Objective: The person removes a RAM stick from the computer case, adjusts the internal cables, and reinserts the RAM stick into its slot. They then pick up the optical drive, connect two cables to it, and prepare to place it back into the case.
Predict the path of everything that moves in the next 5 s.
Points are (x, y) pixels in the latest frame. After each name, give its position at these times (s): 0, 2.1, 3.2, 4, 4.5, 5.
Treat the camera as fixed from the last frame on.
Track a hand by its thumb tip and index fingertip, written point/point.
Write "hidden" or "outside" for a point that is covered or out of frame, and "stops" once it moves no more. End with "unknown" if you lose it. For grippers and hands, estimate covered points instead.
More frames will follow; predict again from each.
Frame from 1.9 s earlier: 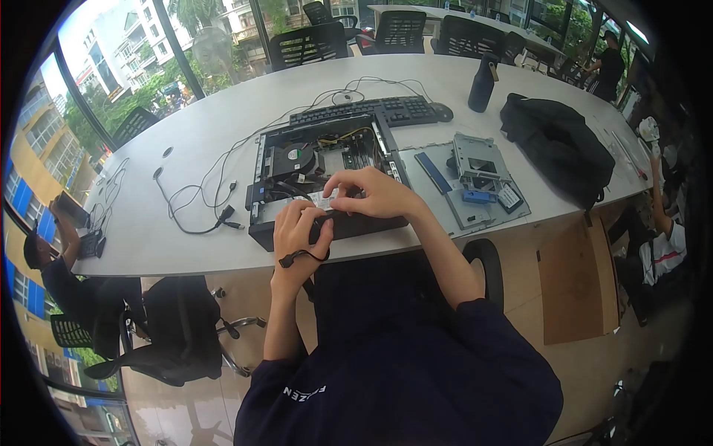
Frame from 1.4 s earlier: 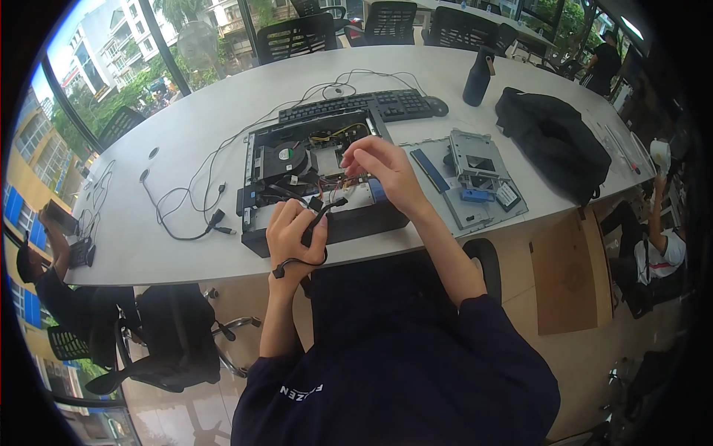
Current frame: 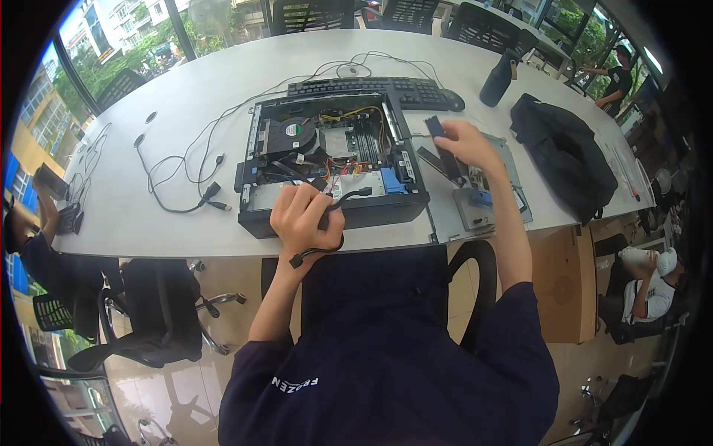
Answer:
blue RAM stick: (443, 148) (371, 146) (370, 144) (374, 147) stops
right hand: (437, 142)/(439, 137) (367, 129)/(371, 118) (372, 125)/(371, 119) (371, 135)/(370, 133) (370, 132)/(372, 127) (371, 131)/(372, 126)

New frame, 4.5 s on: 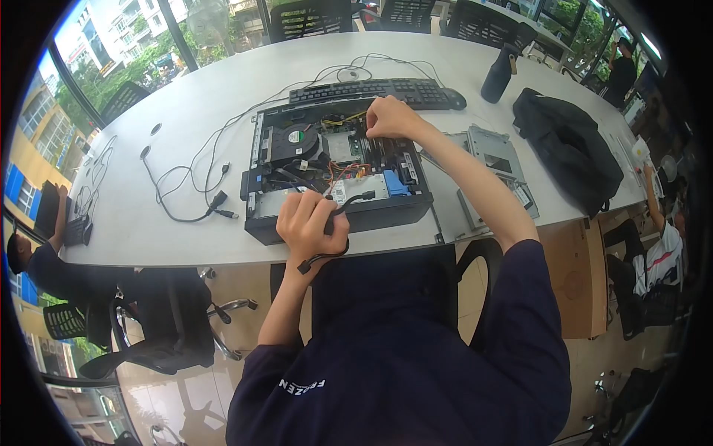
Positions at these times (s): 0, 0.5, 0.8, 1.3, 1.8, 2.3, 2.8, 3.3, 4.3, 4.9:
black SATA data cable: (339, 254) (339, 254) (340, 253) (341, 253) (342, 252) (340, 253) (339, 254) (340, 254) (338, 258) (301, 244)
black drive power cable: (354, 198) (354, 199) (354, 198) (354, 199) (354, 198) (354, 198) (353, 199) (354, 201) (351, 207) (350, 182)

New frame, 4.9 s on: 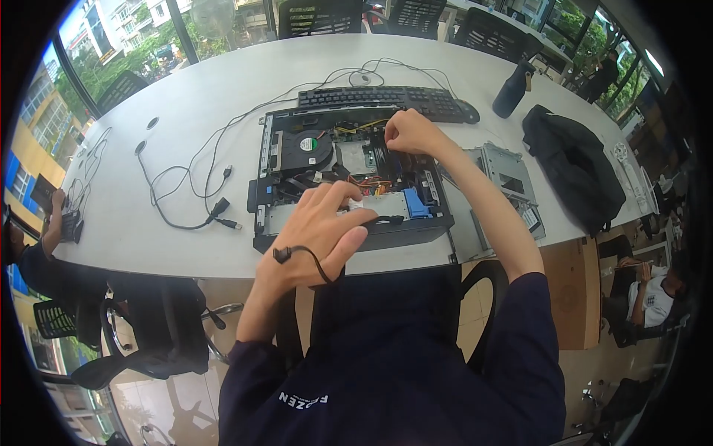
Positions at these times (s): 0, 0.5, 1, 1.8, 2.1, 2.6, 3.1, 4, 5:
blue RAM stick: (394, 161) (395, 159) (395, 159) (396, 156) (397, 149) (400, 143) stops
black SATA data cable: (319, 266) (375, 248) stops
left hand: (367, 231)/(363, 221) (392, 173)/(378, 178) (386, 188)/(386, 186) (388, 180)/(395, 184) (390, 183)/(394, 187) (383, 169)/(393, 177) (373, 154)/(379, 138) (399, 186)/(387, 129) (397, 184)/(385, 127)
right hand: (393, 144)/(391, 141) (393, 144)/(391, 140) (391, 143)/(391, 140) (392, 138)/(390, 131) (393, 127)/(393, 117) (397, 123)/(396, 112) stops

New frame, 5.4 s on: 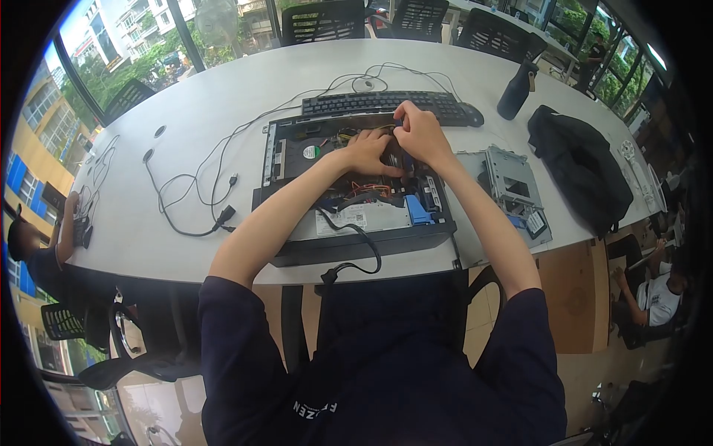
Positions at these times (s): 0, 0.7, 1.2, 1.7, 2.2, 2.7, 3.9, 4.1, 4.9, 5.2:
blue RAM stick: (402, 147) (401, 153) (395, 161) (388, 165) (388, 164) (387, 163) (384, 164) (385, 163) (384, 166) (388, 160)
left hand: (400, 179)/(389, 135) (397, 181)/(390, 136) (365, 153)/(373, 145) (367, 160)/(373, 148) (366, 161)/(373, 148) (360, 152)/(369, 144) (361, 151)/(369, 146) (361, 150)/(370, 145) (370, 149)/(376, 137) (366, 151)/(386, 130)
right hand: (400, 129)/(399, 119) (400, 129)/(400, 122) (397, 143)/(395, 143) (397, 150)/(395, 147) (398, 150)/(396, 147) (396, 146)/(396, 138) (395, 147)/(391, 136) (395, 146)/(394, 139) (391, 153)/(392, 141) (401, 169)/(400, 139)

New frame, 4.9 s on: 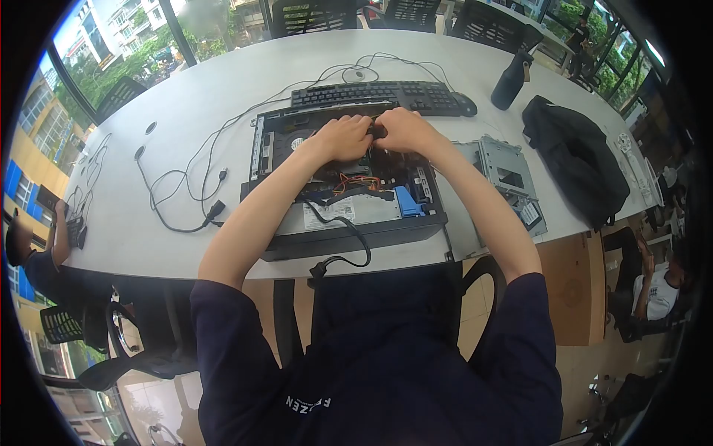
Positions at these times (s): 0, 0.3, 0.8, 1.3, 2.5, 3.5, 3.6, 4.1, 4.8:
left hand: (359, 140)/(366, 127) (355, 142)/(376, 120) (369, 139)/(377, 121) (385, 146)/(377, 120) (386, 150)/(376, 120) (360, 135)/(371, 117) (370, 131)/(372, 113) (386, 155)/(374, 123) (359, 131)/(363, 115)
right hand: (381, 144)/(382, 131) (391, 160)/(390, 129) (391, 176)/(402, 135) (391, 178)/(401, 143) (389, 172)/(404, 142) (387, 164)/(404, 146) (387, 165)/(403, 145) (387, 165)/(400, 144) (389, 119)/(394, 110)

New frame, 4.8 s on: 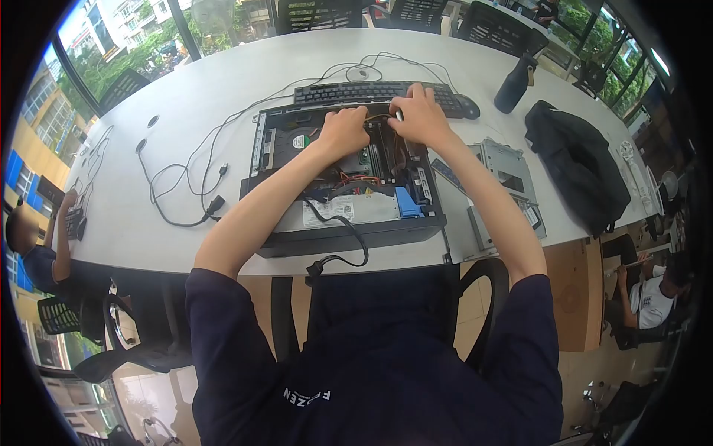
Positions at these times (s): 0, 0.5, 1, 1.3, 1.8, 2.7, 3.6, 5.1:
left hand: (361, 130)/(366, 114) (354, 139)/(365, 124) (353, 140)/(363, 123) (354, 142)/(370, 122) (354, 141)/(364, 128) (357, 142)/(360, 128) (356, 136)/(371, 115) (378, 127)/(377, 120)
right hand: (391, 120)/(397, 111) (385, 144)/(384, 139) (386, 142)/(383, 135) (387, 146)/(385, 141) (385, 147)/(382, 143) (383, 132)/(378, 123) (386, 151)/(387, 143) (391, 176)/(384, 146)

